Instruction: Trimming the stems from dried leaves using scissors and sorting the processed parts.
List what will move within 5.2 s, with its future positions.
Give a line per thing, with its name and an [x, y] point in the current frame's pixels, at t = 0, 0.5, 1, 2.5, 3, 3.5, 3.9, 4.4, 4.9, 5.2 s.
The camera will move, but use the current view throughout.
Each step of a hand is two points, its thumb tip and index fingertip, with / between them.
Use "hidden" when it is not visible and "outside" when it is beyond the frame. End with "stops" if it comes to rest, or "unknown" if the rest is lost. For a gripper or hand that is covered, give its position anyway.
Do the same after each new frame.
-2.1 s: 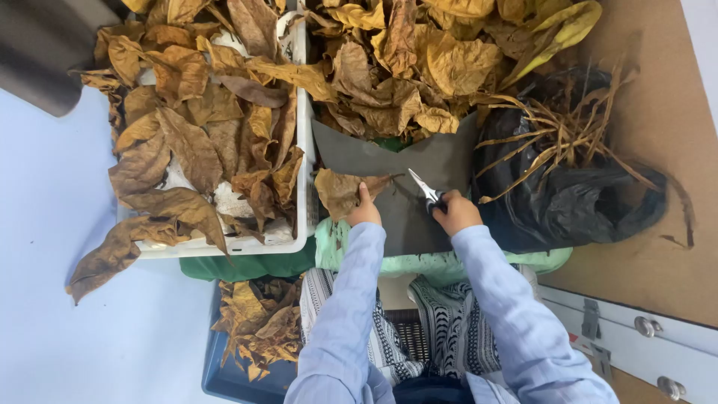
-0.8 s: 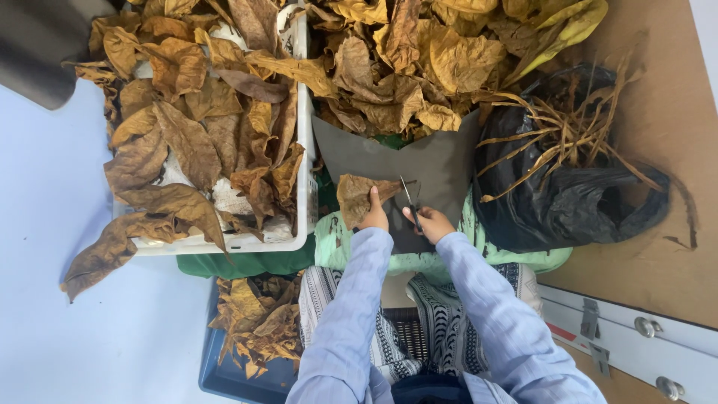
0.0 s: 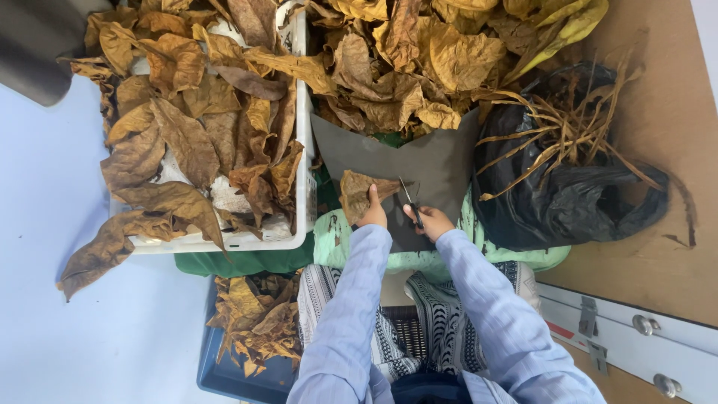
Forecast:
black-handled scissors: [411, 204] [413, 208] [427, 181] [433, 169] [431, 167] [436, 179] [428, 187] [429, 203] [414, 215] [415, 213]
dried brown leaf: [362, 193] [364, 192] [343, 194] [350, 185] [354, 186] [360, 179] [380, 166] [381, 148] [385, 147] [379, 150]
left hand: [375, 186]/[355, 214] [375, 184]/[350, 196] [365, 177]/[371, 204] [370, 185]/[353, 187] [370, 176]/[356, 190] [379, 187]/[358, 185] [399, 182]/[373, 173] [394, 179]/[389, 187] [396, 174]/[392, 182] [393, 174]/[393, 182]
right hand: [403, 208]/[414, 226] [405, 209]/[417, 226] [424, 198]/[444, 185] [602, 106]/[611, 95] [435, 190]/[452, 181] [437, 201]/[457, 186] [403, 203]/[418, 194] [415, 207]/[415, 204] [404, 227]/[413, 237] [405, 221]/[413, 234]

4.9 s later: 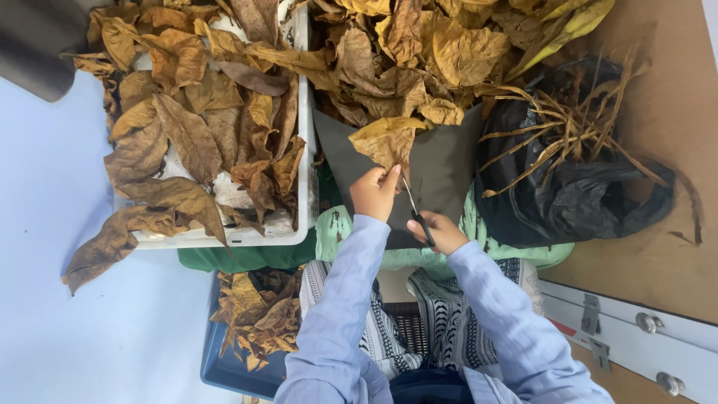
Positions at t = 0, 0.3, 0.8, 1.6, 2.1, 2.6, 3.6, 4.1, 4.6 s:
black-handled scissors: [416, 211] [417, 209] [415, 208] [414, 206] [408, 208] [403, 208] [404, 199] [406, 199] [409, 211]
dried brown leaf: [387, 143] [382, 146] [384, 145] [391, 146] [375, 149] [379, 153] [381, 160] [386, 161] [396, 152]
left hand: [398, 169]/[394, 178] [395, 169]/[395, 177] [396, 169]/[395, 183] [397, 171]/[389, 185] [391, 177]/[385, 191] [390, 183]/[384, 196] [398, 188]/[389, 200] [399, 189]/[391, 200] [389, 159]/[372, 150]
right hand: [406, 223]/[415, 232] [407, 216]/[415, 230] [407, 218]/[418, 232] [405, 219]/[419, 230] [398, 217]/[412, 233] [393, 216]/[408, 232] [398, 214]/[410, 227] [400, 213]/[410, 227] [401, 220]/[418, 234]

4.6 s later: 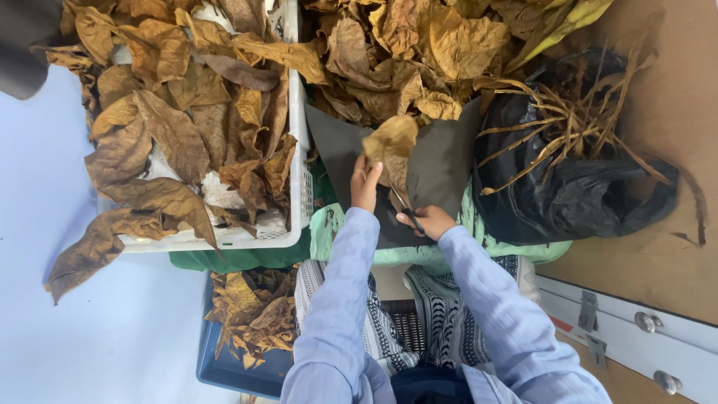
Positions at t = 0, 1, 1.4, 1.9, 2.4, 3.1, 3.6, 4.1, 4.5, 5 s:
dried brown leaf: [392, 148] [377, 154] [377, 149] [381, 153] stops
left hand: [384, 156]/[367, 145] [381, 163]/[370, 167] [383, 159]/[372, 163] [384, 164]/[374, 167] [383, 166]/[374, 169] [390, 166]/[377, 168] [387, 163]/[370, 159] [387, 164]/[372, 160] stops
right hand: [397, 218]/[415, 232] [400, 210]/[411, 230] [407, 204]/[412, 228] [403, 203]/[411, 228] [397, 210]/[410, 229] [400, 208]/[408, 227] [394, 203]/[403, 224] [394, 206]/[407, 225] [395, 206]/[409, 225] [394, 200]/[405, 219]

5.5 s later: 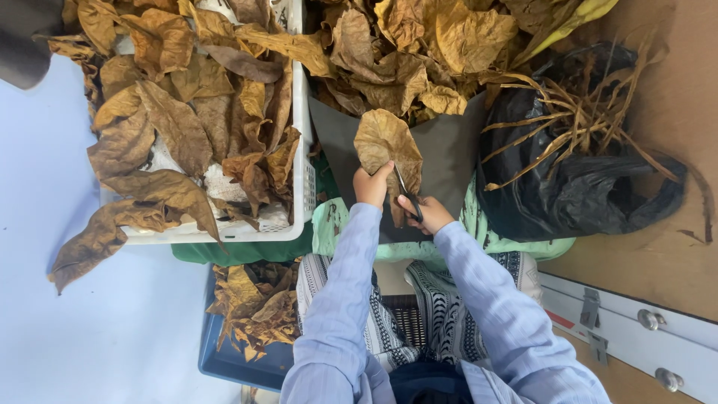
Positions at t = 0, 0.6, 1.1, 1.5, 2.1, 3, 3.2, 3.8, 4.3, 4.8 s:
black-handled scissors: [406, 194] [406, 195] [409, 195] [407, 195] [407, 196] [406, 194] [406, 194] [407, 193] [407, 193] [426, 240]
dried brown leaf: [389, 150] [392, 154] [394, 155] [394, 156] [395, 160] [395, 164] [396, 164] [399, 167] [398, 167] [377, 156]
left hand: [400, 159]/[381, 159] [390, 145]/[368, 136] [391, 149]/[369, 145] [390, 151]/[364, 146] [392, 154]/[365, 148] [393, 158]/[367, 150] [394, 158]/[367, 151] [395, 158]/[376, 156] [395, 160]/[376, 156] [369, 149]/[352, 148]
right hand: [396, 194]/[407, 215] [396, 201]/[411, 219] [399, 199]/[411, 217] [399, 200]/[411, 217] [399, 201]/[411, 217] [399, 202]/[413, 217] [399, 203]/[414, 218] [398, 201]/[411, 217] [400, 200]/[413, 216] [433, 258]/[425, 262]

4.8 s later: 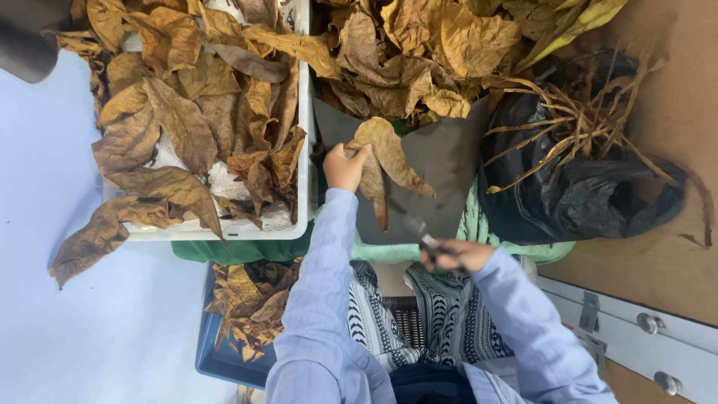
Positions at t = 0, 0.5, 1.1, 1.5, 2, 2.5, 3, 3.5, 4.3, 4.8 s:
black-handled scissors: [430, 241] [424, 195] [422, 193] [412, 183] [409, 189] stops
dried brown leaf: [381, 157] [399, 164] [394, 162] [399, 163] [401, 171] [402, 173] [401, 171] [400, 173] stops
left hand: [374, 149]/[357, 148] [393, 152]/[378, 153] [387, 152]/[371, 154] [397, 157]/[385, 159] [400, 164]/[386, 166] [402, 167]/[387, 169] [397, 159]/[386, 159] [393, 162]/[380, 165] [401, 159]/[385, 160] [393, 161]/[384, 162]
right hand: [436, 259]/[428, 263] [413, 193]/[425, 217] [412, 194]/[428, 214] [402, 187]/[415, 205] [397, 193]/[411, 210] stops

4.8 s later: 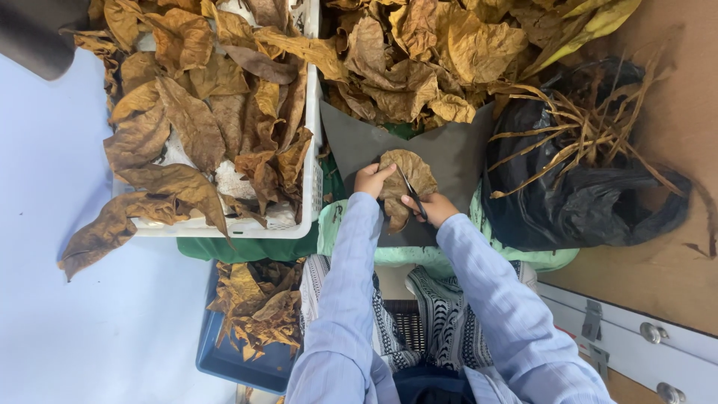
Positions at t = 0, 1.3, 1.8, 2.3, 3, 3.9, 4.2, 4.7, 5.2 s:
black-handled scissors: [412, 192] [413, 190] [410, 186] [410, 185] [409, 185] [409, 185] [409, 182] [422, 193] [428, 141]
dried brown leaf: [404, 182] [402, 184] [400, 184] [400, 183] [399, 184] [398, 185] [387, 205] [391, 191] [403, 171]
cut half of dried leaf: hidden hidden hidden hidden hidden hidden [423, 160] [423, 160] [397, 132]
left hand: [397, 166]/[388, 166] [396, 166]/[387, 165] [404, 167]/[390, 165] [404, 165]/[389, 165] [399, 166]/[392, 167] [400, 168]/[392, 169] [403, 167]/[392, 168] [386, 156]/[373, 161] [403, 171]/[398, 171]
right hand: [401, 198]/[414, 214] [402, 197]/[418, 211] [396, 190]/[412, 205] [397, 193]/[413, 206] [395, 188]/[411, 205] [396, 187]/[413, 203] [395, 186]/[410, 200] [401, 206]/[413, 202] [415, 154]/[425, 149]

